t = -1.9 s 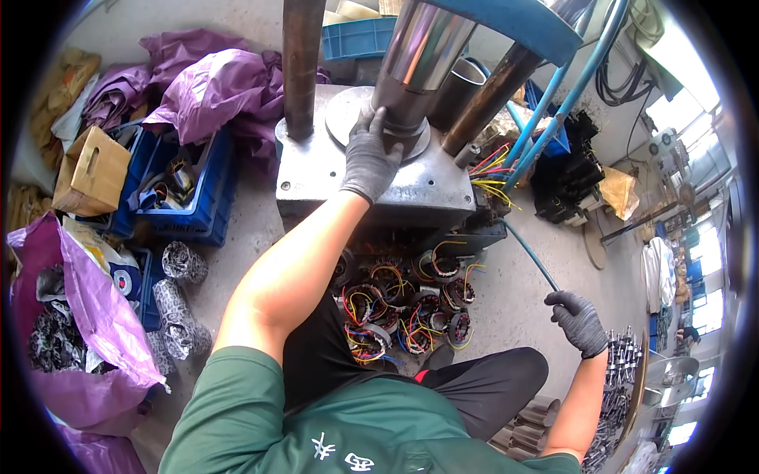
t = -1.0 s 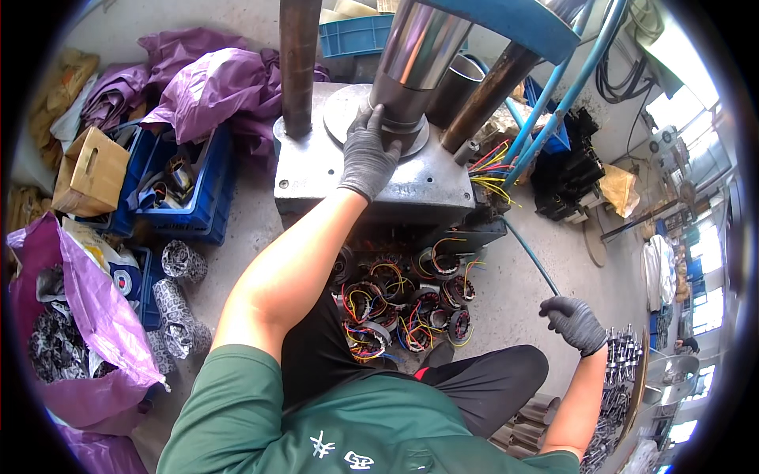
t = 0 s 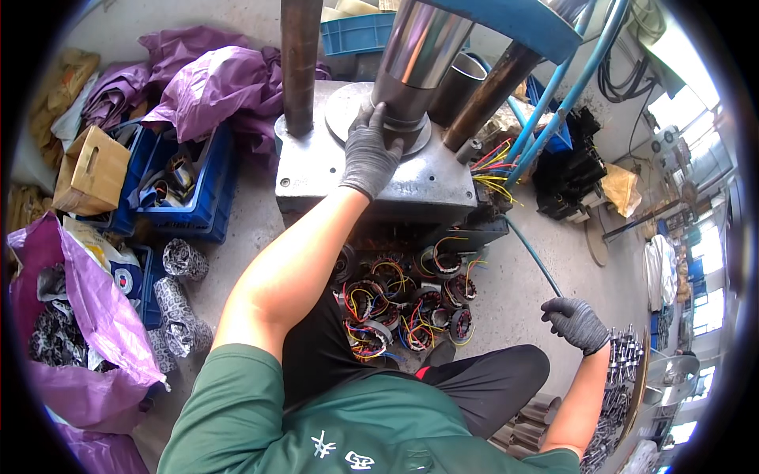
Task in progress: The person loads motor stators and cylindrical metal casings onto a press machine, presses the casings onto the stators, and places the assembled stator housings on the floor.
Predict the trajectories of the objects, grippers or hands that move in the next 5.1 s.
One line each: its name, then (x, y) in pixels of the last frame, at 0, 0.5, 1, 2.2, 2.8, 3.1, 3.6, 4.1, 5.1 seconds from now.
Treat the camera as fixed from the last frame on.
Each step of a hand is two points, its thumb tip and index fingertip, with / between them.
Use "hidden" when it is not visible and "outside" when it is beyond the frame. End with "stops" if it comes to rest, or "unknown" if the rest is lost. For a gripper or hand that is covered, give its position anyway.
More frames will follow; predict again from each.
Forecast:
blue press lever with ball knob: (537, 262) (537, 261) (538, 256) (576, 214) (606, 220) (621, 231) (621, 241) (603, 288) (601, 286)
shiny cylindrical metal casing: (425, 46) (425, 46) (425, 46) (425, 46) (425, 46) (425, 46) (425, 46) (417, 51) (401, 61)
dark steel press sleeve: (402, 102) (402, 102) (402, 101) (401, 108) (401, 108) (401, 108) (401, 108) (395, 107) (384, 105)
left hand: (394, 141)/(379, 103) (396, 141)/(379, 104) (395, 141)/(380, 102) (349, 150)/(339, 141) (424, 241)/(434, 224) (414, 215)/(421, 201) (419, 225)/(426, 216) (441, 170)/(439, 164) (394, 103)/(410, 101)
right hand: (553, 315)/(546, 306) (553, 316)/(546, 308) (558, 309)/(550, 300) (623, 169)/(626, 169) (611, 158)/(611, 165) (612, 154)/(612, 163) (605, 150)/(632, 153) (585, 235)/(589, 241) (393, 32)/(411, 21)

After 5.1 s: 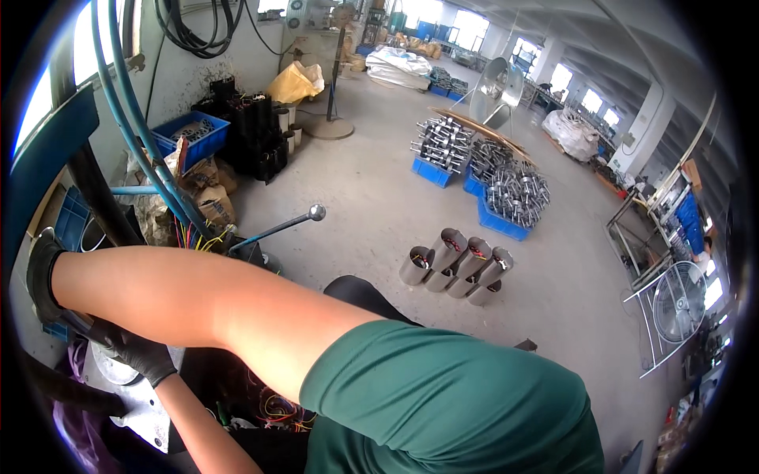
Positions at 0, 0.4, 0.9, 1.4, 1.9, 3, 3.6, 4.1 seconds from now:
shiny cylindrical metal casing: (74, 320) (103, 302) (200, 321) (205, 317) (209, 318) (345, 208) (443, 318) (397, 287)
dark steel press sleeve: (107, 338) (120, 328) (148, 321) (154, 312) (157, 308) (157, 334) (164, 313) (144, 337)
left hand: (106, 330)/(109, 307) (106, 329)/(116, 297) (156, 345)/(164, 342) (142, 287)/(138, 295) (146, 276)/(139, 295) (119, 290)/(117, 296) (106, 278)/(100, 285) (103, 290)/(97, 296)
right hand: (53, 318)/(48, 287) (115, 328)/(105, 318) (227, 341)/(219, 344) (223, 353)/(214, 341) (233, 317)/(228, 323) (366, 201)/(352, 202) (408, 340)/(409, 342) (398, 300)/(392, 296)

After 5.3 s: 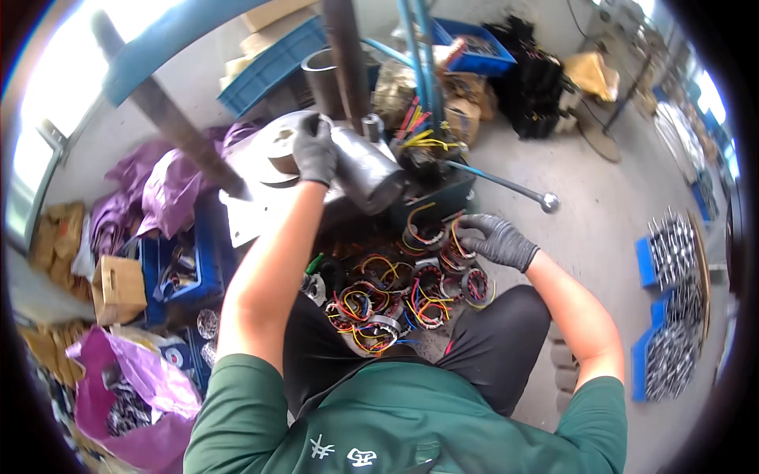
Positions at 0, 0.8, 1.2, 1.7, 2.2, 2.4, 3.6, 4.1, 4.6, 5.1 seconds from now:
dark steel press sleeve: (364, 169) (370, 143) (316, 96) (296, 110) (286, 138) (289, 159) (269, 122) stops
motor stator with colored wires: hidden hidden hidden hidden hidden hidden (411, 197) (405, 183) (392, 188) (397, 187)
left hand: (319, 123)/(314, 118) (333, 147)/(338, 159) (284, 129)/(316, 116) (294, 144)/(299, 146) (254, 155)/(261, 154) (243, 165)/(250, 160) (330, 180)/(330, 175) (381, 204)/(374, 186) (375, 204)/(386, 186) (383, 202)/(388, 186)
right hand: (462, 242)/(457, 219) (351, 158)/(356, 138) (293, 131)/(301, 117) (282, 91)/(276, 96) (241, 107)/(229, 96) (312, 220)/(304, 211) (422, 209)/(420, 190) (409, 202)/(412, 188) (401, 211)/(398, 195) (403, 190)/(401, 181)

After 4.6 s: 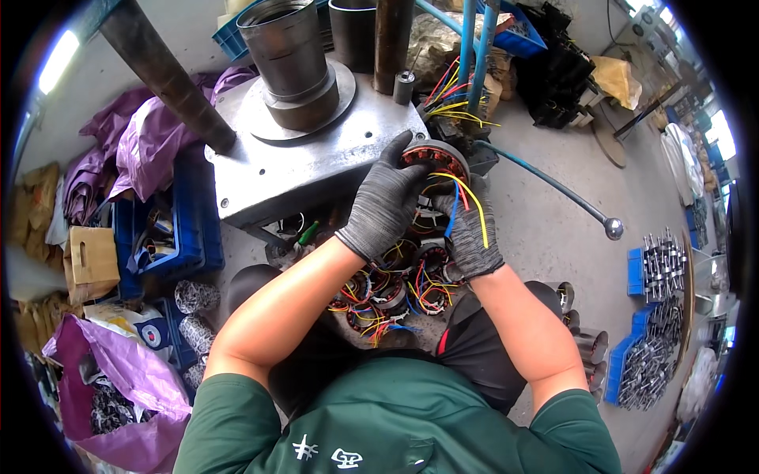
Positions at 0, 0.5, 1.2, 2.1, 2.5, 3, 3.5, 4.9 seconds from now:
motor stator with colored wires: (434, 166) (442, 168) (424, 168) (413, 173) (415, 179) (403, 182) (420, 168) outside
left hand: (411, 182)/(429, 163) (425, 183)/(439, 166) (414, 175)/(406, 142) (403, 170)/(398, 150) (407, 170)/(400, 151) (393, 170)/(393, 148) (393, 172)/(393, 145) (261, 11)/outside
right hand: (439, 194)/(436, 175) (449, 171)/(443, 159) (427, 179)/(428, 170) (436, 181)/(430, 161) (436, 182)/(433, 164) (434, 203)/(424, 159) (456, 185)/(446, 168) (412, 232)/(403, 204)

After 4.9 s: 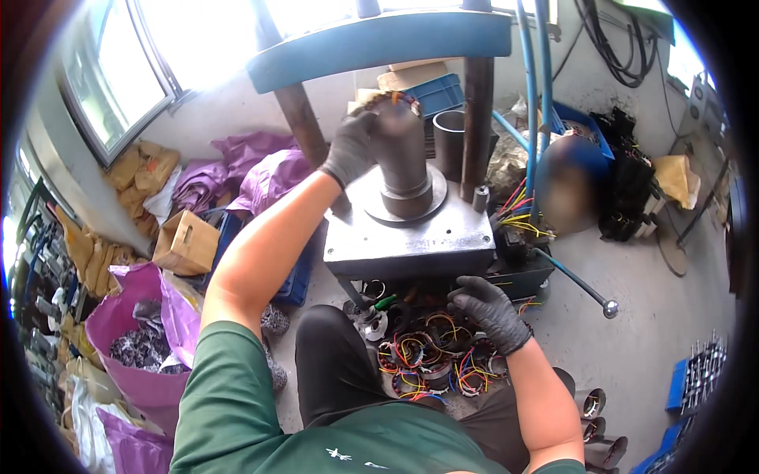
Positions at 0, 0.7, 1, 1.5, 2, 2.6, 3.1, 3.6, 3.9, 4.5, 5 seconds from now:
blue press lever with ball knob: (574, 277) (574, 277) (574, 277) (574, 277) (574, 277) (584, 277) (572, 270) (561, 257) (561, 226) (560, 227) (556, 233)
shiny cylindrical metal casing: (429, 404) (429, 404) (429, 404) (429, 404) (429, 404) (432, 410) (473, 370) (358, 192) (329, 137) (352, 101) (382, 84)
left hand: (385, 125)/(393, 117) (391, 133)/(389, 122) (392, 132)/(389, 124) (400, 126)/(389, 119) (451, 283)/(463, 266) (409, 409)/(419, 404) (454, 383)/(454, 368) (324, 217)/(319, 217) (291, 146)/(293, 151) (318, 93)/(316, 101) (344, 55)/(341, 69)
right hand: (458, 301)/(458, 282) (443, 311)/(443, 294) (438, 313)/(438, 295) (438, 325)/(439, 306) (526, 289)/(524, 273) (615, 298)/(619, 283) (600, 288)/(608, 276) (592, 264)/(618, 246) (591, 197)/(623, 170) (586, 198)/(623, 172) (590, 193)/(611, 173)

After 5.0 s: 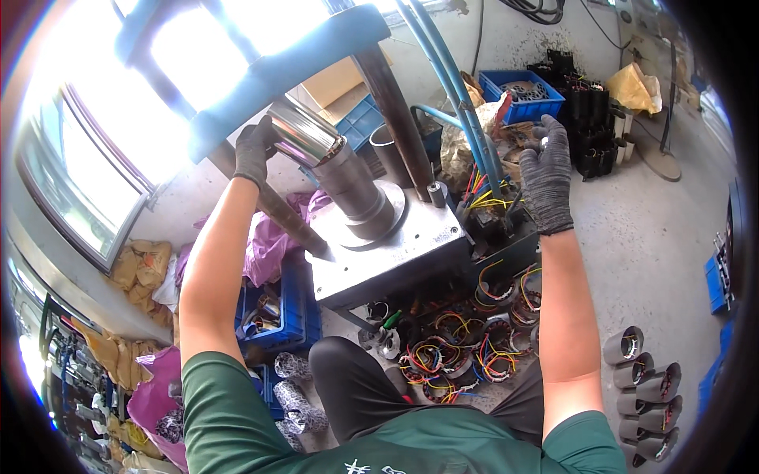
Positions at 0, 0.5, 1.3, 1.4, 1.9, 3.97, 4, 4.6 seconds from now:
blue press lever with ball knob: (518, 197) (528, 204) (532, 206) (533, 209) (529, 237) (535, 253) (536, 253) (530, 183)
shiny cylindrical metal casing: (304, 130) (308, 126) (309, 129) (308, 131) (311, 145) stops
left hand: (265, 117)/(268, 129) (288, 107)/(285, 117) (287, 111)/(279, 110) (290, 122)/(276, 118) (371, 223)/(349, 213) unknown
right hand: (527, 145)/(540, 116) (542, 145)/(543, 137) (543, 151)/(540, 135) (545, 161)/(541, 142) (565, 278)/(558, 271) (561, 301)/(573, 301) (562, 300)/(574, 301) (529, 100)/(532, 96)

